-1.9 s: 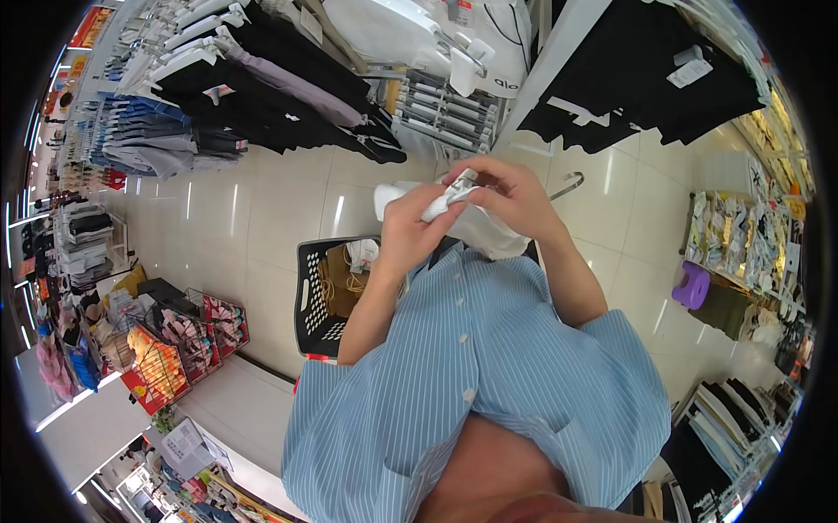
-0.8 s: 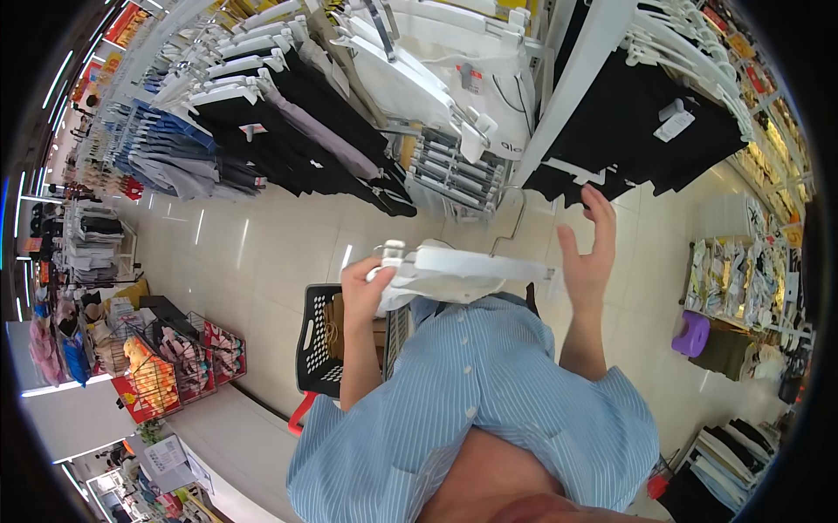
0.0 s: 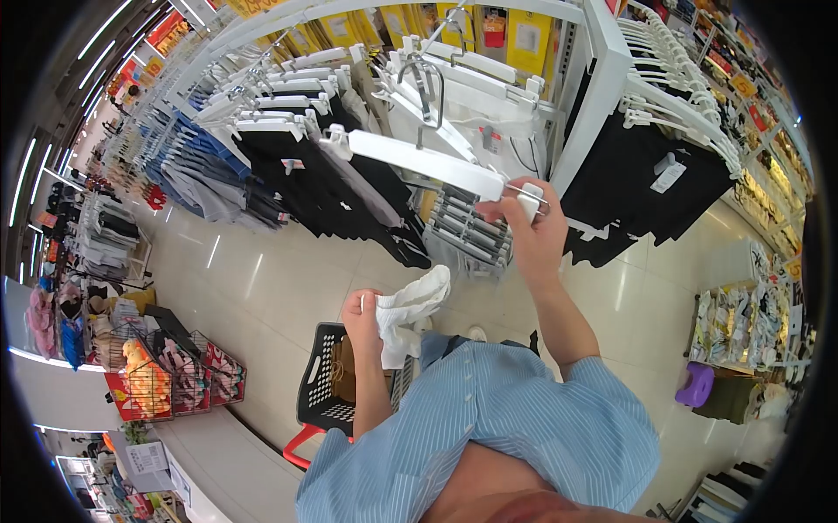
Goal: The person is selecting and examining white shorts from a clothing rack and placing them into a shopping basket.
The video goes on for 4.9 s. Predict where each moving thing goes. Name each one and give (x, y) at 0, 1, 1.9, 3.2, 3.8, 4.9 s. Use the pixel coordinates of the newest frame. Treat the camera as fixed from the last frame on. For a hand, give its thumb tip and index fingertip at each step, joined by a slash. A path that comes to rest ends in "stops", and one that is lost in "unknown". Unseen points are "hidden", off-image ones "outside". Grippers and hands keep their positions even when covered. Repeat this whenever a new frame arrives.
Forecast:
white shorts with black piping: (409, 311) (399, 299) (475, 286) (433, 300) (426, 268) (377, 299)
white clip hanger: (426, 162) (449, 149) stops
left hand: (370, 295)/(376, 297) (348, 272)/(356, 277) (398, 296)/(381, 289) (426, 314)/(425, 278) (288, 267)/(309, 250) (285, 302)/(295, 295)
right hand: (507, 202)/(511, 187) (464, 298)/(456, 286) (533, 251)/(535, 249) (465, 289)/(462, 271) (510, 254)/(505, 243) (465, 234)/(454, 227)

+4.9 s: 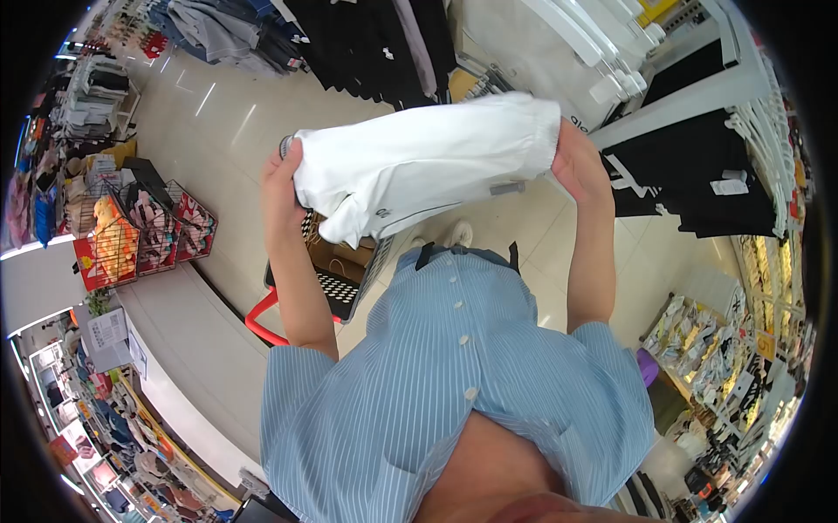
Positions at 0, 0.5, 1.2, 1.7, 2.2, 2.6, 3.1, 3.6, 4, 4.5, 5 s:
white shorts with black piping: (422, 160) (379, 192) (378, 219) (392, 272) (374, 240) (364, 237) (383, 242) (389, 247) (391, 245) (378, 226) (359, 234)
black barcode scanner: hidden hidden hidden hidden hidden hidden (513, 307) (423, 283) (435, 284) (483, 305) hidden
left hand: (299, 140)/(312, 134) (270, 164)/(300, 155) (297, 179)/(296, 163) (387, 283)/(409, 231) (360, 247)/(365, 219) (346, 248)/(351, 219) (358, 227)/(365, 208) (387, 241)/(396, 233) (391, 243)/(400, 235) (332, 195)/(361, 187) (348, 232)/(362, 208)
right hand: (547, 125)/(530, 114) (462, 160)/(461, 155) (476, 198)/(500, 186) (388, 233)/(388, 188) (495, 296)/(501, 305) (466, 319)/(463, 322) (499, 314)/(503, 309) (418, 304)/(426, 286) (424, 302)/(439, 287) (476, 300)/(477, 309) (394, 258)/(396, 238)

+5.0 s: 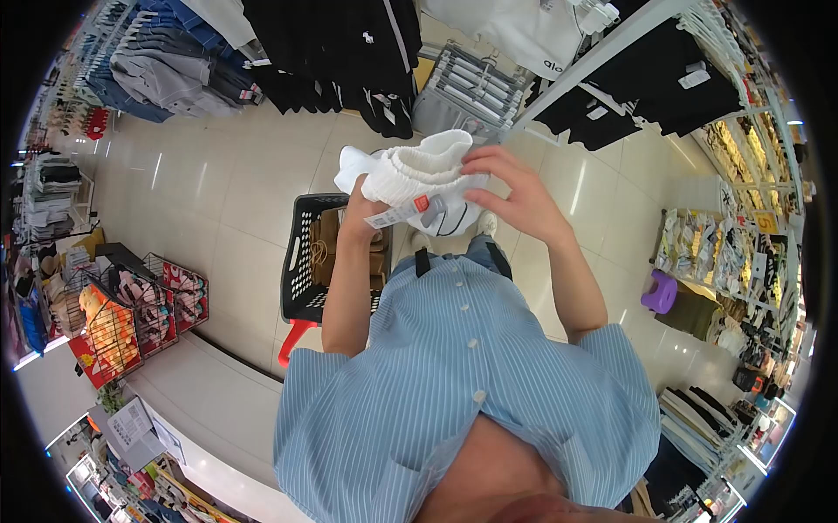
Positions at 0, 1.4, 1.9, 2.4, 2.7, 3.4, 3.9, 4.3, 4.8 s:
white shorts with black piping: (422, 186) (431, 191) (429, 206) (432, 203) (441, 203) (449, 174) (444, 176) (411, 195) (426, 196)
left hand: (404, 192)/(408, 167) (407, 208)/(427, 175) (397, 207)/(405, 195) (413, 186)/(402, 172) (417, 166)/(418, 144) (408, 184)/(408, 133) (405, 179)/(409, 149) (373, 160)/(379, 135) (375, 185)/(388, 150)
right hand: (475, 192)/(471, 171) (473, 198)/(469, 185) (490, 199)/(492, 176) (501, 179)/(514, 171) (503, 162)/(500, 134) (532, 123)/(533, 107) (544, 92)/(541, 74) (501, 159)/(466, 159) (477, 168)/(467, 154)

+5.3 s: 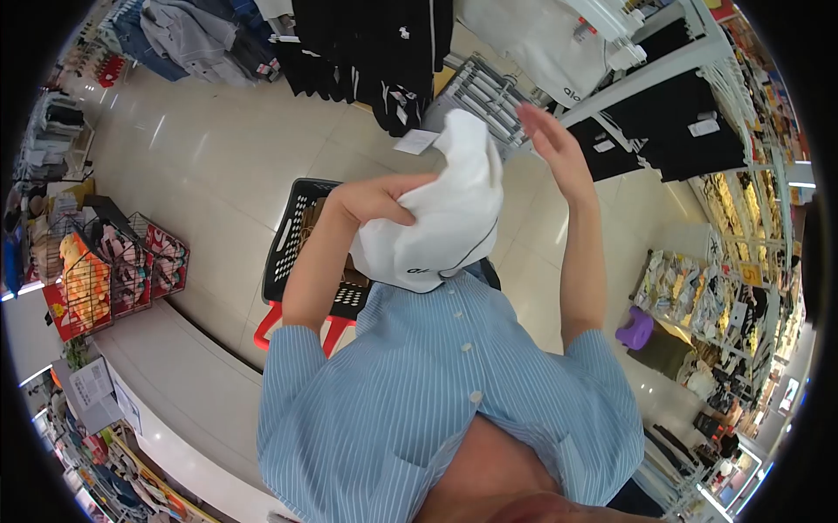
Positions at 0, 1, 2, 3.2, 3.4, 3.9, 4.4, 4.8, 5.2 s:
white shorts with black piping: (439, 216) (452, 147) (455, 162) (478, 206) (481, 225) (445, 198) (450, 205) (462, 210) (480, 151)
left hand: (406, 227)/(450, 186) (319, 112)/(328, 105) (310, 113)/(325, 116) (422, 189)/(389, 154) (464, 231)/(480, 172) (417, 190)/(426, 174) (409, 177)/(417, 174) (411, 177)/(407, 178) (427, 156)/(463, 155)
right hand: (531, 136)/(526, 106) (583, 121)/(583, 107) (577, 133)/(574, 125) (529, 190)/(532, 175) (507, 210)/(511, 189) (512, 172)/(486, 173) (499, 181)/(488, 172) (497, 184)/(496, 180) (478, 203)/(488, 186)

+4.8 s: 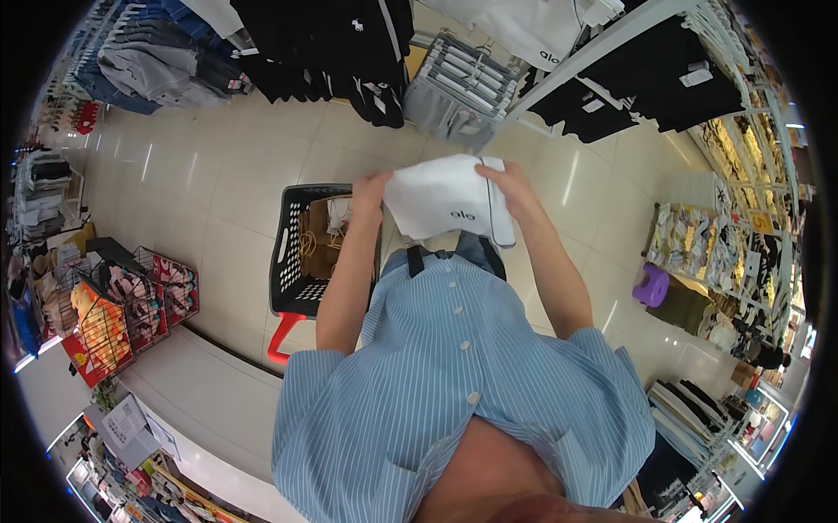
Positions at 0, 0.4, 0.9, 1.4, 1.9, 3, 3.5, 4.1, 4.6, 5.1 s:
white shorts with black piping: (448, 199) (453, 137) (448, 139) (464, 173) (428, 183) (336, 223) (342, 227) (329, 223) (335, 221) (340, 219)
left hand: (390, 173)/(388, 174) (397, 153)/(437, 144) (432, 144)/(433, 130) (422, 178)/(431, 169) (373, 190)/(392, 183) (334, 239)/(325, 231) (332, 243)/(333, 244) (326, 235)/(328, 237) stops
right hand: (479, 168)/(479, 162) (459, 193)/(469, 173) (531, 170)/(529, 148) (494, 143)/(477, 122) (447, 180)/(436, 135) (341, 224)/(334, 218) (337, 222)/(338, 221) (328, 222)/(325, 215) (345, 214)/(333, 206) (350, 214)/(340, 206)

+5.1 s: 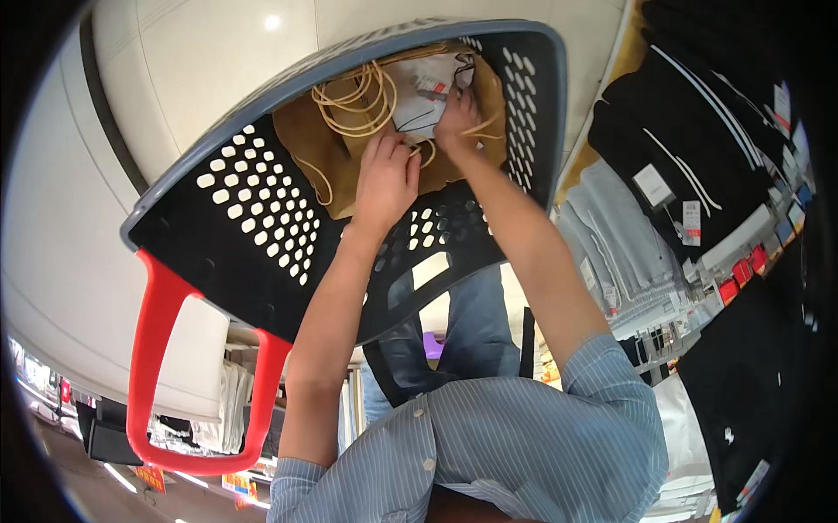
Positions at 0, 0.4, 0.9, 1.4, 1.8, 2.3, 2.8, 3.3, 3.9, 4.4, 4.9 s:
white shorts with black piping: (427, 94) (459, 115) stops
white shorts with black piping: (681, 438) (681, 438) (681, 438) (681, 438) (688, 445) (655, 442) (622, 455) (564, 448) (583, 464) (573, 470) (573, 462)
white clip hanger: hidden hidden hidden (680, 492) (678, 493) (674, 496) (640, 499) (592, 482) (585, 500) (583, 507) (587, 500)
left hand: (416, 157)/(410, 142) (402, 324)/(402, 312) (418, 402)/(402, 386) (580, 424)/(580, 413) (581, 443)/(585, 434) (578, 445)/(580, 436) (584, 440)/(593, 426) (607, 488)/(620, 477) (593, 513)/(597, 508) (583, 517)/(590, 513) (589, 513)/(597, 508)
right hand: (445, 115)/(455, 86) (521, 331)/(538, 308) (560, 440)/(567, 432) (617, 487)/(620, 486) (647, 493)/(643, 496) (647, 507)/(653, 498) (604, 501)/(609, 494) (563, 483)/(566, 475) (577, 499)/(582, 496) (585, 520)/(593, 516) (590, 515)/(599, 508)

